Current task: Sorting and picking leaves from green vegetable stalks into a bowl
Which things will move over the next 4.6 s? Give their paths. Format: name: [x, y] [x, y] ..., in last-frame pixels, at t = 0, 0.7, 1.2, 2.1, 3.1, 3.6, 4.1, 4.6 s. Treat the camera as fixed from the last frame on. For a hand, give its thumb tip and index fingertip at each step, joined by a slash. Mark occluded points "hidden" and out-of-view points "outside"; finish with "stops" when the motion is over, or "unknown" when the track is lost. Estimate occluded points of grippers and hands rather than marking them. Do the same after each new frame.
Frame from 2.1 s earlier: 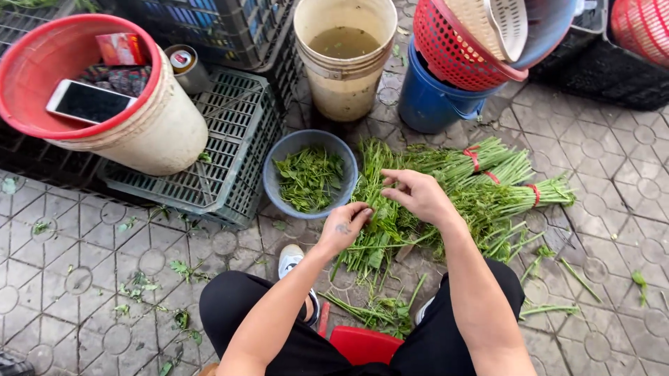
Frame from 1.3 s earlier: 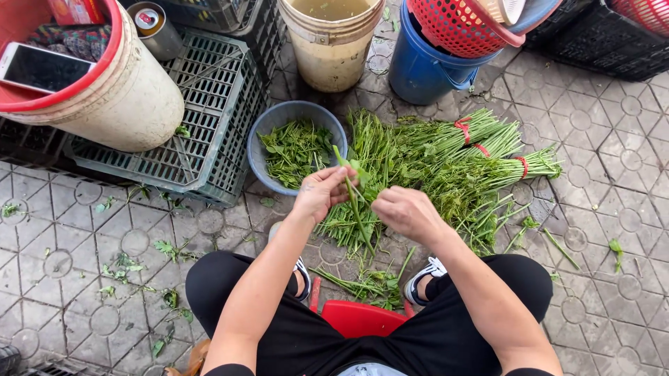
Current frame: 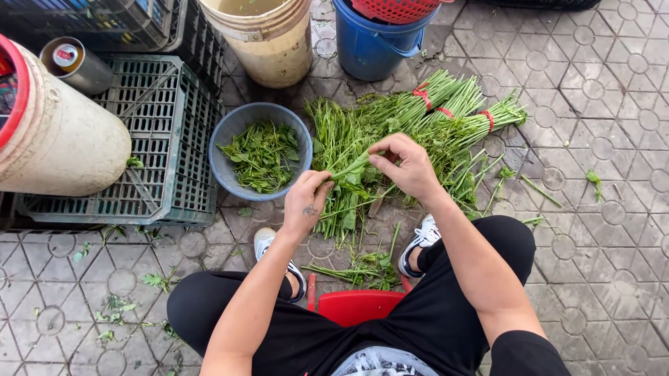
leafy green vegetable stalk: [350, 173] [348, 185] [355, 197] [362, 203] [364, 200] [352, 206] [343, 204] [320, 203]
left hand: [332, 182]/[332, 178] [337, 192]/[330, 191] [345, 199]/[339, 203] [351, 208]/[347, 207] [351, 210]/[347, 206] [346, 203]/[347, 204] [327, 217]/[326, 198] [305, 204]/[304, 183]
right hand: [372, 158]/[370, 148] [363, 177]/[361, 174] [423, 111]/[416, 105] [378, 194]/[372, 197] [388, 178]/[391, 178] [357, 201]/[356, 199] [381, 250]/[376, 243] [345, 226]/[345, 224]

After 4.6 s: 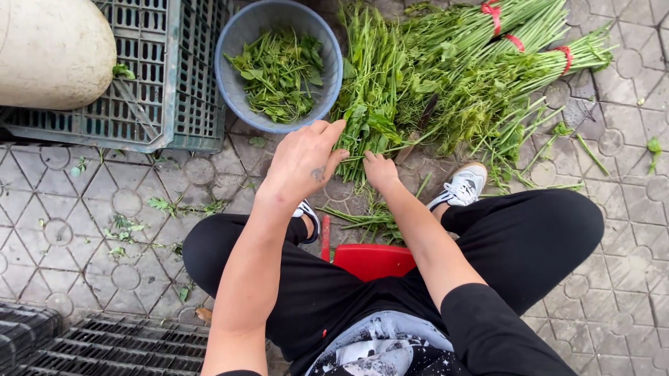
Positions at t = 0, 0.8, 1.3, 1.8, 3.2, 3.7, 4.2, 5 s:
leafy green stalk with long tendril: hidden [434, 74] [403, 129] [399, 129] [417, 124] [417, 140] [404, 140] [413, 135]
left hand: [342, 155]/[343, 127] [417, 138]/[420, 114] [397, 140]/[399, 140] [384, 144]/[379, 146] [377, 150]/[382, 163] [390, 155]/[392, 168] [379, 154]/[383, 169] [384, 159]/[386, 163]
right hand: [368, 169]/[367, 167] [419, 123]/[419, 117] [421, 117]/[420, 111] [424, 113]/[423, 119] [576, 113]/[617, 79] [437, 116]/[438, 104] [433, 111]/[433, 111] [574, 73]/[587, 54]

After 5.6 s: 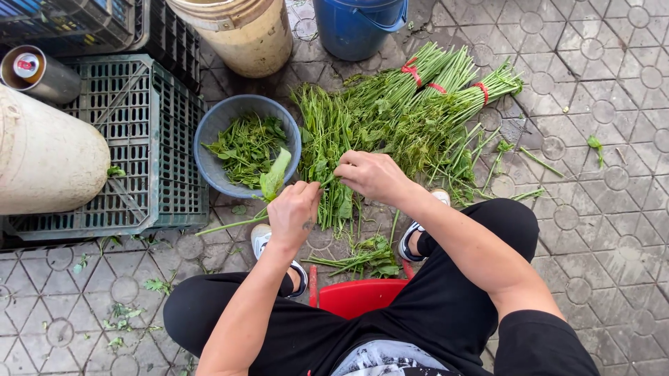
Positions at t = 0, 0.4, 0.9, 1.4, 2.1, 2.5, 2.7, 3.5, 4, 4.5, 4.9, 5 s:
leafy green stalk with long tendril: [322, 186] [320, 182] [323, 181] [315, 175] [321, 179] [331, 184] [316, 195] [315, 190] [327, 204] [338, 184] [330, 187] [330, 186]
left hand: [320, 190]/[318, 188] [321, 188]/[319, 187] [322, 187]/[324, 184] [310, 182]/[312, 180] [318, 186]/[318, 184] [319, 191]/[316, 199] [313, 189]/[316, 193] [300, 169]/[304, 165] [300, 176]/[305, 175] [340, 186]/[341, 177] [327, 191]/[329, 187] [327, 190]/[329, 186]
right hand: [341, 179]/[342, 174] [332, 182]/[333, 178] [327, 179]/[326, 176] [332, 172]/[333, 167] [332, 157]/[330, 156] [384, 69]/[380, 65] [311, 139]/[306, 129] [323, 192]/[325, 190] [401, 140]/[406, 136] [344, 193]/[340, 190] [333, 183]/[327, 174] [331, 179]/[332, 175]

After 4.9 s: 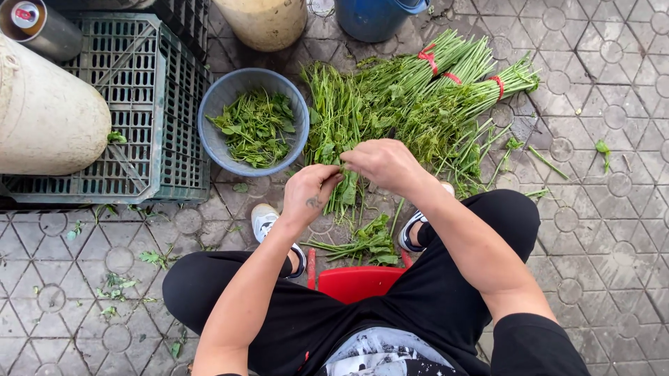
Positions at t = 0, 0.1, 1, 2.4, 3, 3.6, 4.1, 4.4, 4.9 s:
leafy green stalk with long tendril: [343, 170] [343, 169] [291, 128] hidden hidden hidden hidden hidden hidden
long leafy green vegetable shoot: hidden hidden hidden hidden hidden hidden [352, 164] [400, 88] [378, 113]
left hand: [339, 174]/[340, 170] [338, 173]/[341, 169] [293, 139]/[299, 131] [366, 240]/[371, 228] [363, 248]/[361, 245] [353, 242]/[357, 228] [351, 227]/[349, 207] [341, 181]/[336, 162] [367, 142]/[360, 126]
right hand: [347, 166]/[341, 156] [345, 162]/[346, 158] [375, 230]/[378, 226] [482, 70]/[478, 63] [333, 123]/[336, 115] [359, 166]/[363, 156] [352, 153]/[355, 154] [395, 98]/[392, 95] [370, 159]/[371, 152]

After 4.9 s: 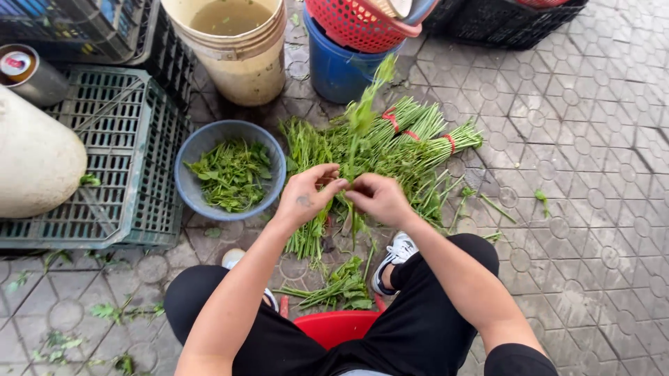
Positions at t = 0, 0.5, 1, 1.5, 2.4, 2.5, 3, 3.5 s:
long leafy green vegetable shoot: [353, 157] [317, 147] [320, 178] [310, 197] [332, 196] [331, 195] [315, 203] [325, 200]
left hand: [343, 181]/[337, 167] [303, 168]/[315, 170] [293, 198]/[306, 203] [291, 211]/[300, 217] [309, 213]/[316, 206] [307, 213]/[314, 205] [297, 218]/[305, 209] [304, 214]/[313, 206]
right hand: [346, 197]/[348, 190] [371, 176]/[377, 164] [378, 153]/[367, 145] [446, 147]/[447, 137] [385, 183]/[379, 165] [381, 183]/[377, 170] [434, 144]/[438, 133] [400, 165]/[395, 161]

